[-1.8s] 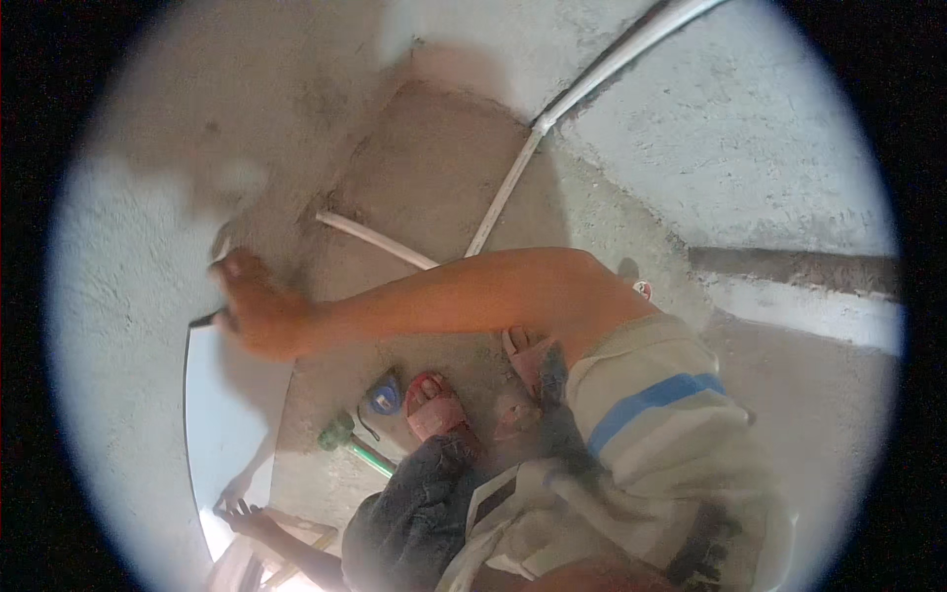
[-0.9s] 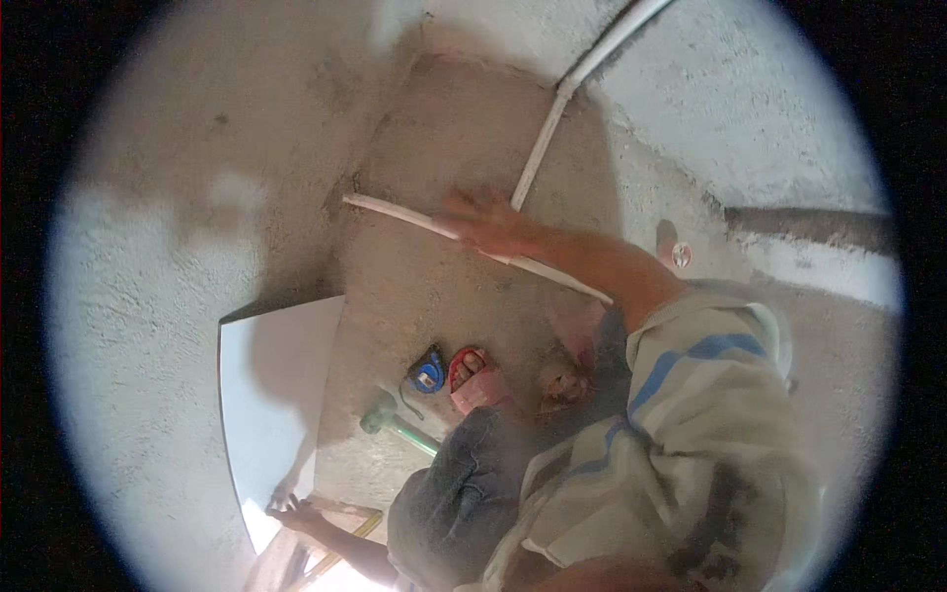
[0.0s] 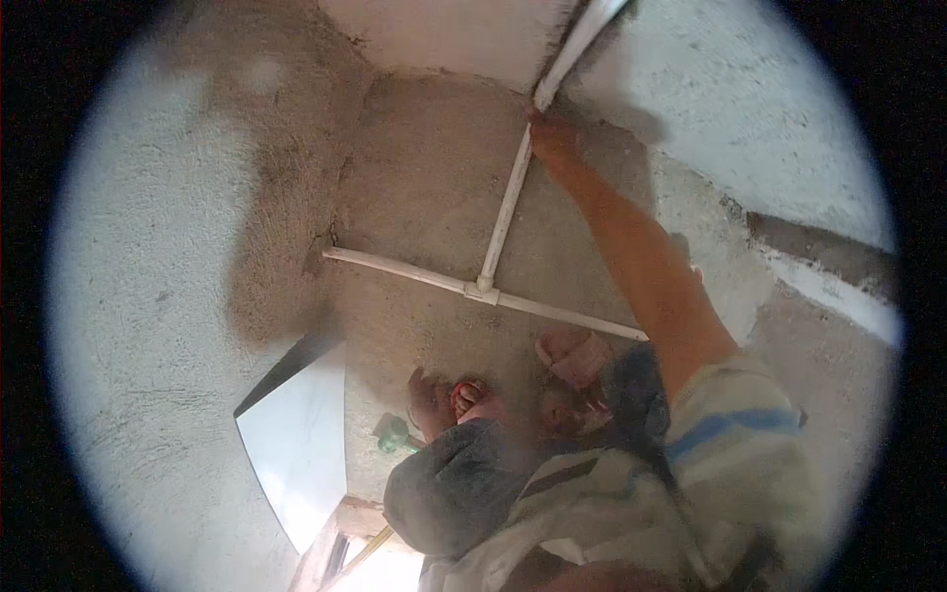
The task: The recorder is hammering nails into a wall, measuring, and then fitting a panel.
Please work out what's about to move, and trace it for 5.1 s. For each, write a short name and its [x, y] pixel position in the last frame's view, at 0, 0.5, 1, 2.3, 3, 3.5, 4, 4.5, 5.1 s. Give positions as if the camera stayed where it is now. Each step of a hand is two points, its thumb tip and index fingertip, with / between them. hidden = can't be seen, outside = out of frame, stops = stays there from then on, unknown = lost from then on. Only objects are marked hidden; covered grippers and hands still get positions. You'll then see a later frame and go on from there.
large white rectangular tile: [300, 440] [300, 440] [300, 440] [299, 428] [304, 440] [302, 451] [311, 437] [274, 396] [274, 284]
left hand: [440, 384]/[421, 371] [454, 374]/[439, 360] [398, 426]/[380, 418] [342, 461]/[333, 466] [323, 527]/[318, 529] [321, 535]/[310, 532] [328, 522]/[320, 522] [308, 527]/[304, 528] [274, 442]/[276, 449]
right hand: [521, 111]/[533, 129] [536, 119]/[551, 115] [520, 141]/[530, 135] [390, 305]/[376, 267] [268, 419]/[255, 383] [273, 400]/[264, 360] [281, 407]/[282, 382] [192, 288]/[203, 246] outside

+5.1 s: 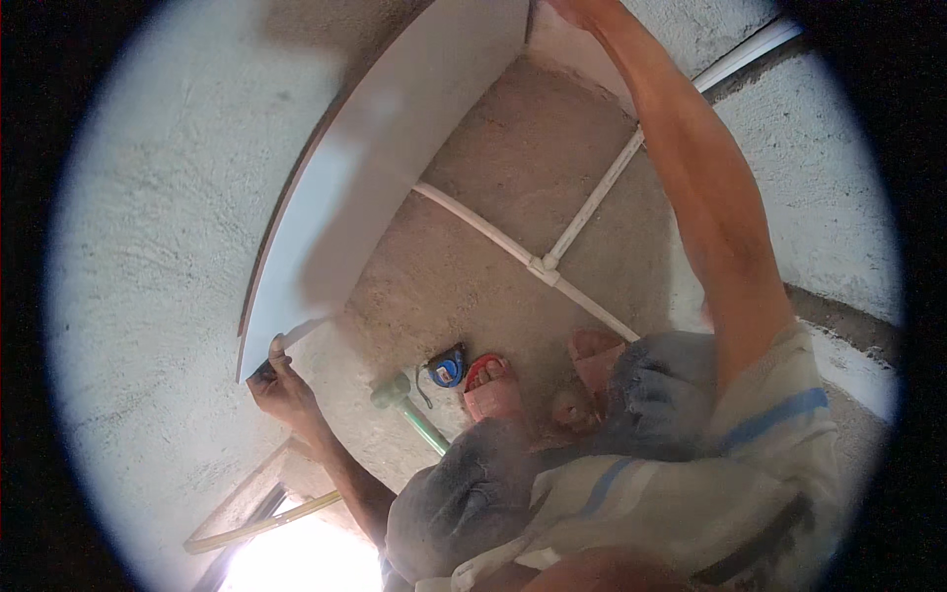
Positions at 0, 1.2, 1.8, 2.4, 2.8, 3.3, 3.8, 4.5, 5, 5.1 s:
large white rectangular tile: [365, 170] [364, 151] [366, 145] [349, 179] [350, 174] [352, 149] [349, 151] [359, 151] [349, 155] [347, 156]
left hand: [273, 343]/[270, 355] [277, 335]/[268, 341] [269, 332]/[259, 331] [272, 318]/[265, 331] [273, 323]/[268, 333] [268, 320]/[263, 327] [269, 321]/[262, 330] [273, 317]/[264, 329] stops
right hand: outside outside [360, 76]/outside [362, 64]/outside [342, 126]/[377, 27] [355, 139]/[353, 52] [361, 134]/[343, 59] [369, 132]/[349, 57] stops

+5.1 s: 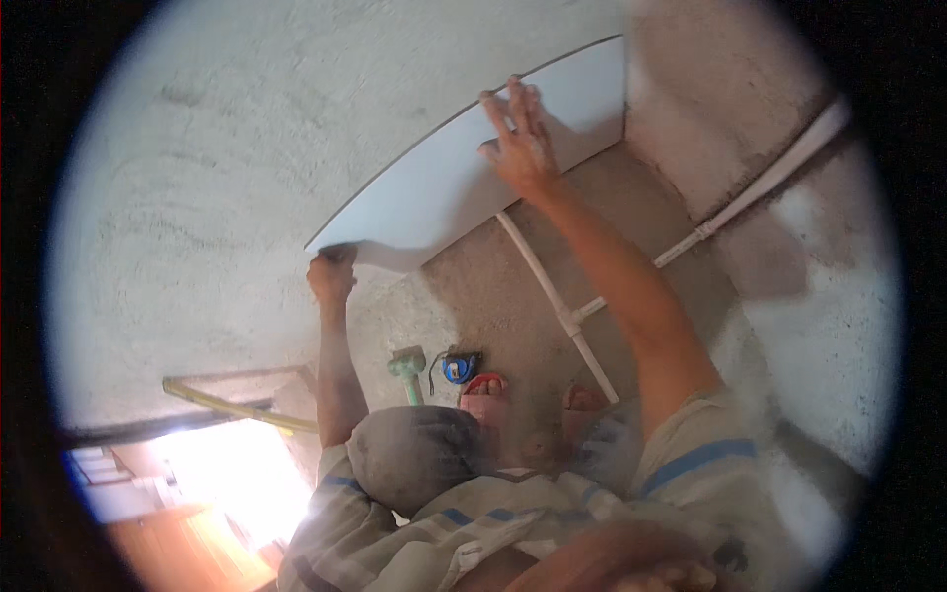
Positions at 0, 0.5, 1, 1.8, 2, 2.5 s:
large white rectangular tile: [462, 166] [461, 179] [460, 181] [457, 179] [452, 189] [470, 172]
left hand: [351, 250]/[343, 256] [409, 307]/[395, 312] [300, 278]/[308, 288] [311, 232]/[318, 235] [317, 254]/[323, 248] [316, 242]/[324, 244]
right hand: [484, 150]/[485, 94] [450, 171]/[444, 122] [498, 114]/[507, 74] [507, 100]/[521, 68] [486, 110]/[500, 86] [501, 102]/[512, 83]

